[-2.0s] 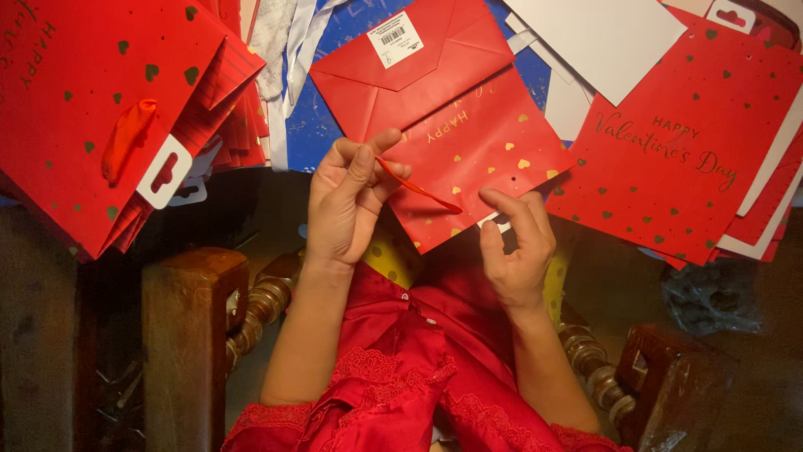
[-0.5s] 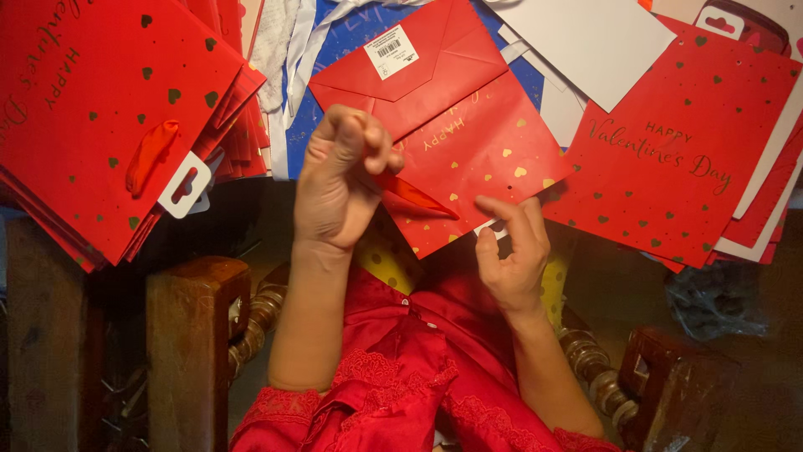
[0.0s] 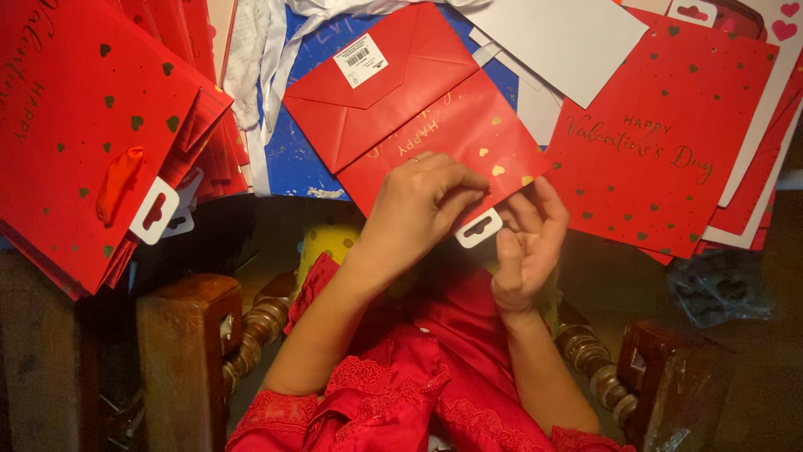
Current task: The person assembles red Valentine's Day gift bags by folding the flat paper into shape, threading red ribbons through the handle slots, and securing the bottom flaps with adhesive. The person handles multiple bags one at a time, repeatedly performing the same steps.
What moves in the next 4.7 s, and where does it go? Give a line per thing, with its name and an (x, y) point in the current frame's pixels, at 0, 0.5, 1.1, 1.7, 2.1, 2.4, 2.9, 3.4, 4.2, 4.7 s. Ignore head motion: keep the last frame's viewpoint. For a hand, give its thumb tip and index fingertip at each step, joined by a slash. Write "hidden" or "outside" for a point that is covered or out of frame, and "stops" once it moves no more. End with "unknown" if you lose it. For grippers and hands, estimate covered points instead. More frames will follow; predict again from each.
red Valentine's gift bag: (417, 126) (403, 124) stops
red ribbon handle: (381, 193) (376, 190) (380, 176) (424, 166) (424, 173) (427, 178) (439, 193) (443, 201) (457, 203) (450, 205)
left hand: (477, 191)/(478, 183) (457, 200)/(461, 193) (467, 188)/(465, 171) (407, 182)/(408, 149) (407, 188)/(410, 151) (412, 188)/(419, 153) (425, 206)/(436, 176) (430, 211)/(442, 185) (437, 235)/(444, 200) (424, 245)/(428, 210)
right hand: (505, 233)/(541, 183) (499, 213)/(503, 184) (477, 196)/(481, 195) (489, 211)/(496, 206) (493, 214)/(500, 210) (496, 226)/(505, 225) (518, 242)/(525, 242) (528, 252)/(534, 251) (543, 253)/(548, 254) (555, 251)/(560, 249)

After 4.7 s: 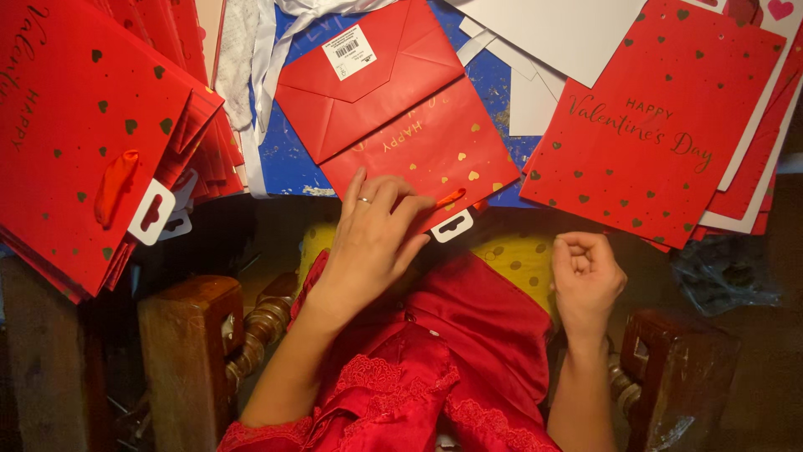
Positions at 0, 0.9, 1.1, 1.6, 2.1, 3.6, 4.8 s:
red Valentine's gift bag: (397, 123) (399, 123) (401, 121) (411, 126) (411, 139) (381, 161) (377, 138)
red ribbon handle: (449, 198) (437, 184) (437, 178) (441, 187) (434, 179) hidden hidden
left hand: (424, 239)/(427, 204) (406, 206)/(404, 198) (402, 210)/(409, 199) (402, 235)/(410, 220) (383, 226)/(403, 209) (495, 198)/(455, 165) (480, 184)/(470, 151)
right hand: (557, 241)/(561, 240) (459, 226)/(470, 191) (438, 239)/(444, 211) (460, 212)/(465, 214) (443, 247)/(515, 198) (520, 195)/(509, 203) (543, 130)/(535, 126)

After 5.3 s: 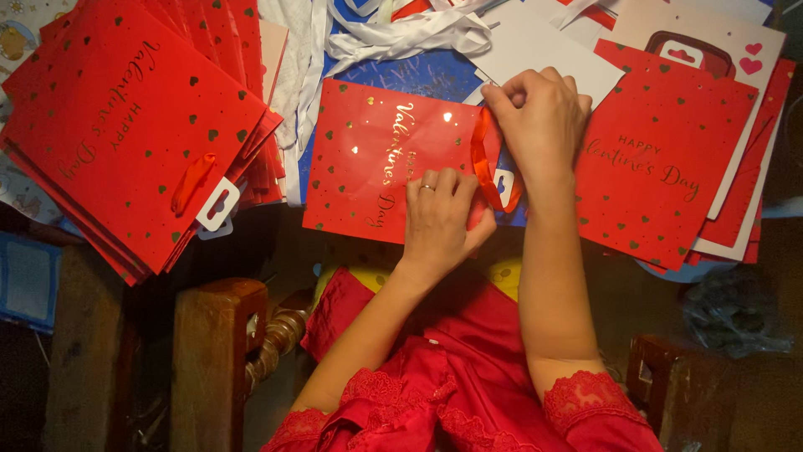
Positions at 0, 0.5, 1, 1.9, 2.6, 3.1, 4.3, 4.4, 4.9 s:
red ribbon handle: (484, 173) (510, 224) (558, 280) (458, 213) (464, 217) (456, 212) (433, 196) (433, 196) (421, 199)
left hand: (486, 209)/(474, 184) (490, 211)/(480, 173) (488, 214)/(472, 170) (451, 210)/(449, 193) (457, 216)/(453, 211) (448, 206)/(447, 206) (387, 170)/(393, 169) (383, 169)/(390, 167) (363, 164)/(371, 161)
right hand: (487, 97)/(504, 101) (587, 171)/(589, 172) (673, 293)/(663, 283) (465, 218)/(478, 211) (468, 225)/(490, 219) (492, 203)/(494, 218) (476, 217)/(477, 203) stops

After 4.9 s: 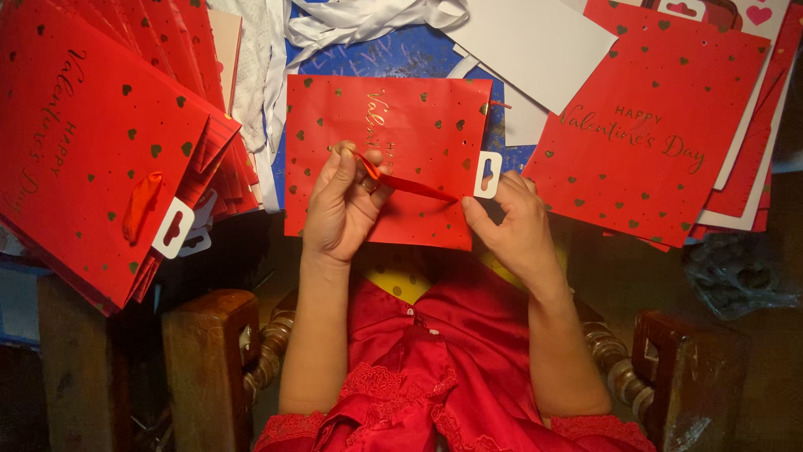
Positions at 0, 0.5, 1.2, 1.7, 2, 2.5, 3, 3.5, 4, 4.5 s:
red ribbon handle: (408, 187) (402, 195) (402, 193) (399, 202) (411, 183) (422, 189) (420, 170) (426, 163) (425, 164) (425, 157)
left hand: (342, 155)/(350, 151) (331, 153)/(344, 150) (329, 149)/(340, 142) (374, 146)/(382, 139) (429, 153)/(435, 136) (436, 155)/(434, 152) (441, 156)/(446, 145) (453, 152)/(449, 149) (409, 130)/(424, 115) (413, 141)/(421, 129)
right hand: (466, 202)/(468, 186) (467, 202)/(469, 186) (467, 200)/(469, 183) (468, 193)/(479, 176) (467, 196)/(476, 175) (464, 196)/(478, 182) (467, 199)/(478, 179) (467, 199)/(479, 184) (490, 189)/(479, 161) (470, 152)/(465, 132)

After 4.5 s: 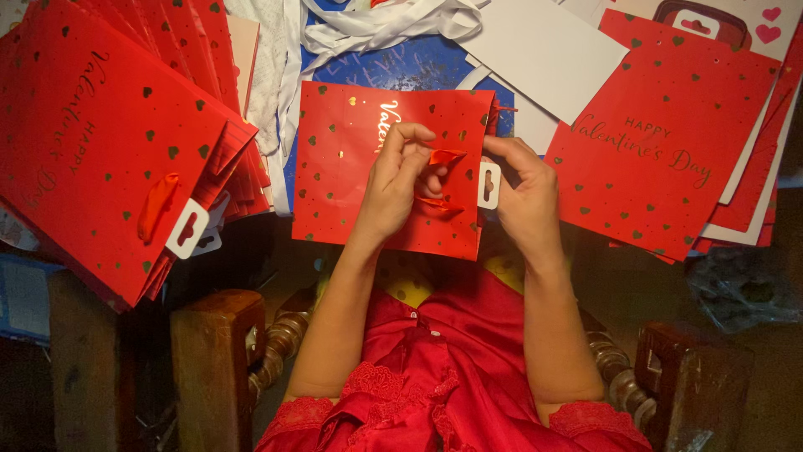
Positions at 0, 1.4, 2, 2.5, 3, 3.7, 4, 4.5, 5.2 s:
red ribbon handle: (434, 166) (432, 184) (428, 183) (417, 179) (431, 176) (445, 178) (456, 179) (479, 176) (477, 177)
left hand: (422, 149)/(431, 138) (435, 151)/(437, 128) (452, 202)/(440, 153) (424, 201)/(418, 147) (425, 187)/(420, 148) (434, 185)/(430, 152) (443, 185)/(438, 152) (470, 208)/(465, 164) (464, 202)/(462, 156)
right hand: (479, 163)/(474, 143) (492, 148)/(489, 146) (499, 143)/(497, 142) (500, 141)/(498, 140) (527, 135)/(521, 132) (564, 135)/(552, 127) (570, 137)/(559, 129) (570, 140)/(560, 130) (582, 146)/(572, 135)

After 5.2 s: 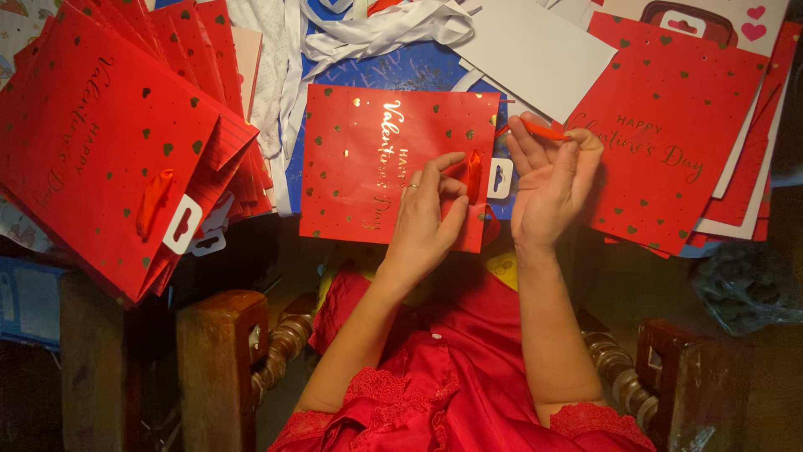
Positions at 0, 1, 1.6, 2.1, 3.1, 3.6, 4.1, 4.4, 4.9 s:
red Valentine's gift bag: (399, 167) (399, 165) (394, 165) (403, 164) (370, 152) (306, 173) (380, 124) (398, 117) (386, 108)
red ribbon handle: hidden hidden hidden hidden (407, 121) (252, 180) (307, 112) (331, 101) (309, 83)
red ribbon handle: (474, 176) (474, 175) (474, 184) (465, 173) (358, 147) hidden hidden hidden hidden
left hand: (462, 200)/(459, 155) (485, 210)/(469, 154) (454, 187)/(451, 177) (451, 223)/(449, 209) (347, 226)/(344, 208) (310, 241)/(319, 196) (393, 199)/(417, 182) (380, 217)/(268, 206) outside
right hand: (576, 143)/(566, 133) (569, 143)/(567, 135) (508, 220)/(486, 222) (476, 228)/(467, 231) (630, 374)/(659, 287) (457, 224)/(455, 168) (406, 250)/(405, 193) (420, 192)/(424, 155) (401, 138)/(398, 101)

